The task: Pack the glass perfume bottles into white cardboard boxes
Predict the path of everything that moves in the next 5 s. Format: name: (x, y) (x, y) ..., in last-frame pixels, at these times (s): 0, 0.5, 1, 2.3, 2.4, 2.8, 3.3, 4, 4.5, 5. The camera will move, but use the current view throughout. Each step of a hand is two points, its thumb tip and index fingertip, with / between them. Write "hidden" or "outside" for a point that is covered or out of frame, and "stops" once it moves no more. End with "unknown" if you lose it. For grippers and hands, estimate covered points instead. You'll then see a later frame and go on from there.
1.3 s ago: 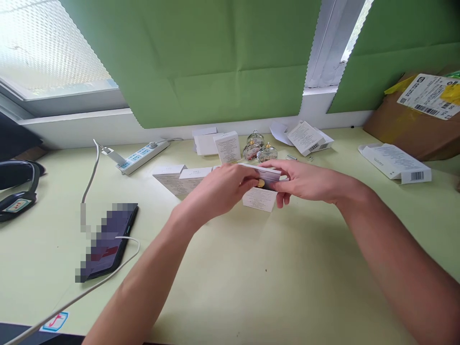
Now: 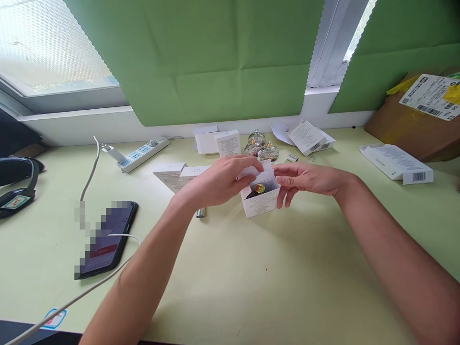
left hand: (254, 176)/(262, 176) (255, 188)/(263, 182) (254, 189)/(267, 178) (256, 195)/(259, 189) (254, 195)/(259, 190) (258, 195)/(258, 193) (256, 195)/(258, 194) (259, 192)/(257, 192) (260, 192)/(261, 193) (257, 192)/(256, 191)
right hand: (276, 180)/(259, 179) (272, 190)/(256, 179) (270, 176)/(256, 179) (268, 186)/(252, 178) (268, 187)/(251, 177) (269, 189)/(252, 179) (266, 187)/(254, 179) (264, 186)/(251, 179) (263, 184)/(256, 182) (261, 182)/(253, 183)

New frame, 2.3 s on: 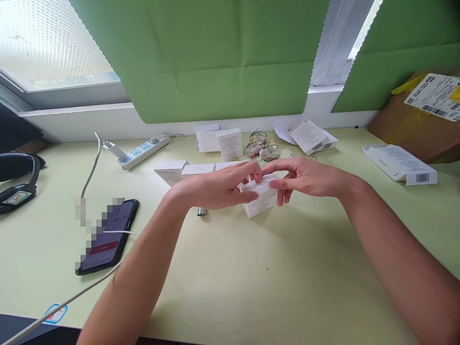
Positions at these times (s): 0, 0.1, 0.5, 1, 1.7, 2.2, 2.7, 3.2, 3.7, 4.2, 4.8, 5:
white cardboard perfume box: (260, 196) (260, 196) (260, 196) (260, 197) (259, 196) (259, 197) (259, 197) (260, 198) (291, 159) (267, 178) stops
left hand: (257, 195)/(261, 189) (255, 195)/(260, 189) (259, 195)/(259, 193) (257, 194)/(259, 194) (260, 192)/(258, 192) (262, 192)/(262, 193) (258, 192)/(257, 190) (250, 173)/(247, 173) (226, 176)/(228, 164) (220, 176)/(222, 168) (245, 172)/(246, 156) (255, 173)/(256, 162)
right hand: (270, 186)/(253, 177) (269, 187)/(253, 177) (270, 188)/(253, 178) (267, 187)/(255, 178) (265, 185)/(252, 178) (265, 184)/(257, 182) (263, 182)/(254, 183) (269, 195)/(254, 182) (299, 154)/(294, 135) (274, 174)/(266, 156) (284, 162)/(278, 159) (284, 168)/(280, 165)

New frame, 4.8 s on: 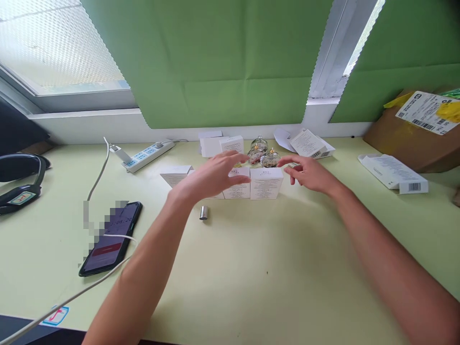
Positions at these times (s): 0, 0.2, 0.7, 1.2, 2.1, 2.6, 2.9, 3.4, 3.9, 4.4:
white cardboard perfume box: (266, 183) (266, 183) (266, 183) (266, 183) (264, 182) (273, 177) (246, 132) (189, 147) (189, 153) (188, 159)
round glass perfume bottle: (255, 156) (255, 156) (255, 156) (255, 156) (293, 179) (319, 194) (311, 194) (276, 214) (268, 216) (268, 216)
left hand: (248, 178)/(249, 162) (258, 179)/(259, 169) (257, 178)/(258, 171) (255, 179)/(256, 173) (257, 180)/(255, 174) (264, 173)/(264, 166) (230, 134)/(229, 123) (181, 143)/(178, 136) unknown
right hand: (284, 169)/(279, 166) (285, 174)/(281, 171) (298, 161)/(299, 160) (262, 156)/(265, 125) unknown

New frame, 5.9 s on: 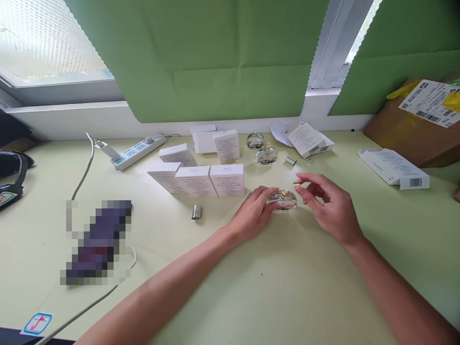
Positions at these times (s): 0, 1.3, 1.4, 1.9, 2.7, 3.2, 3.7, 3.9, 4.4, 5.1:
small gold collar ring: (296, 183) hidden hidden (288, 194) stops
white cardboard perfume box: (227, 180) (227, 180) (227, 180) (227, 180) (227, 180) (227, 180) (227, 180) (227, 180) (231, 179) (226, 205)
left hand: (277, 204)/(281, 191) (275, 210)/(291, 190) (274, 210)/(291, 190) (275, 210)/(291, 190) (275, 210)/(290, 190) (275, 211)/(290, 190) (275, 210)/(290, 191) (275, 211)/(290, 191) (239, 178)/(242, 158) (223, 202)/(229, 194)
right hand: (299, 189)/(294, 181) (292, 198)/(289, 193) (293, 197)/(290, 193) (293, 189)/(285, 191) (292, 188)/(282, 192) (292, 188)/(283, 193) (291, 188)/(282, 193) (291, 189)/(282, 192) (304, 179)/(289, 186) (303, 161)/(290, 166)

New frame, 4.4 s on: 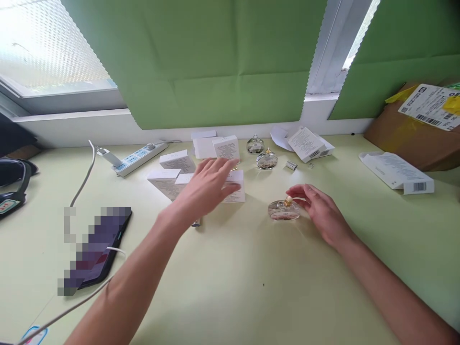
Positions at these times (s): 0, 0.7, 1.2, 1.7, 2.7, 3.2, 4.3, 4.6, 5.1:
gold cylindrical bottle cap: hidden (231, 170) (228, 172) (247, 174) (316, 183) (314, 184) (294, 201) stops
white cardboard perfume box: (231, 186) (226, 212) (229, 213) (228, 208) (239, 192) stops
left hand: (240, 184)/(242, 165) (223, 209)/(230, 202) (227, 214)/(236, 207) (222, 205)/(231, 203) (257, 188)/(269, 166) (286, 219)/(283, 192) (287, 222)/(289, 192) (285, 221)/(297, 198) (285, 220)/(297, 197)
right hand: (305, 185)/(291, 192) (304, 167)/(290, 172) (231, 177)/(226, 175) (233, 169)/(223, 159) (314, 188)/(319, 174) (316, 192)/(313, 174) (297, 209)/(294, 194) (302, 202)/(294, 193) (299, 196)/(286, 194)

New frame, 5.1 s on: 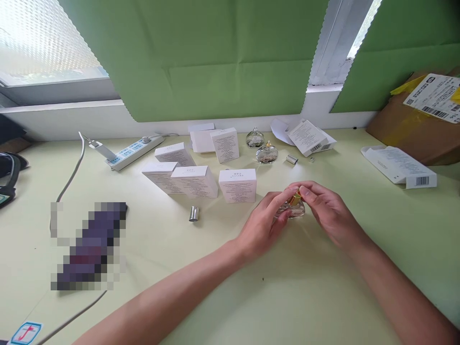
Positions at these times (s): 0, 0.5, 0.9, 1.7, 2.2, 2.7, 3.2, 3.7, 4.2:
round glass perfume bottle: (290, 208) (290, 208) (291, 208) (289, 208) (289, 207) (288, 206) (293, 173) stops
gold cylindrical bottle cap: (296, 198) (296, 198) (295, 200) (295, 197) (294, 197) (294, 195) (296, 162) stops
white cardboard box with picture: (307, 137) (307, 137) (307, 137) (307, 137) (307, 137) (328, 132) (349, 173) (286, 218) (285, 216)
left hand: (286, 215)/(298, 191) (286, 215)/(298, 192) (286, 215)/(299, 193) (289, 218)/(291, 187) (287, 216)/(291, 194) (288, 209)/(290, 189) (293, 179)/(290, 160) (283, 232)/(284, 198) (303, 257)/(266, 188)
right hand: (301, 189)/(287, 188) (300, 189)/(289, 188) (300, 190)/(290, 188) (328, 179)/(329, 184) (330, 139)/(331, 139) (345, 138)/(342, 139) (353, 199)/(337, 181) (300, 226)/(279, 196) (312, 203)/(279, 196)

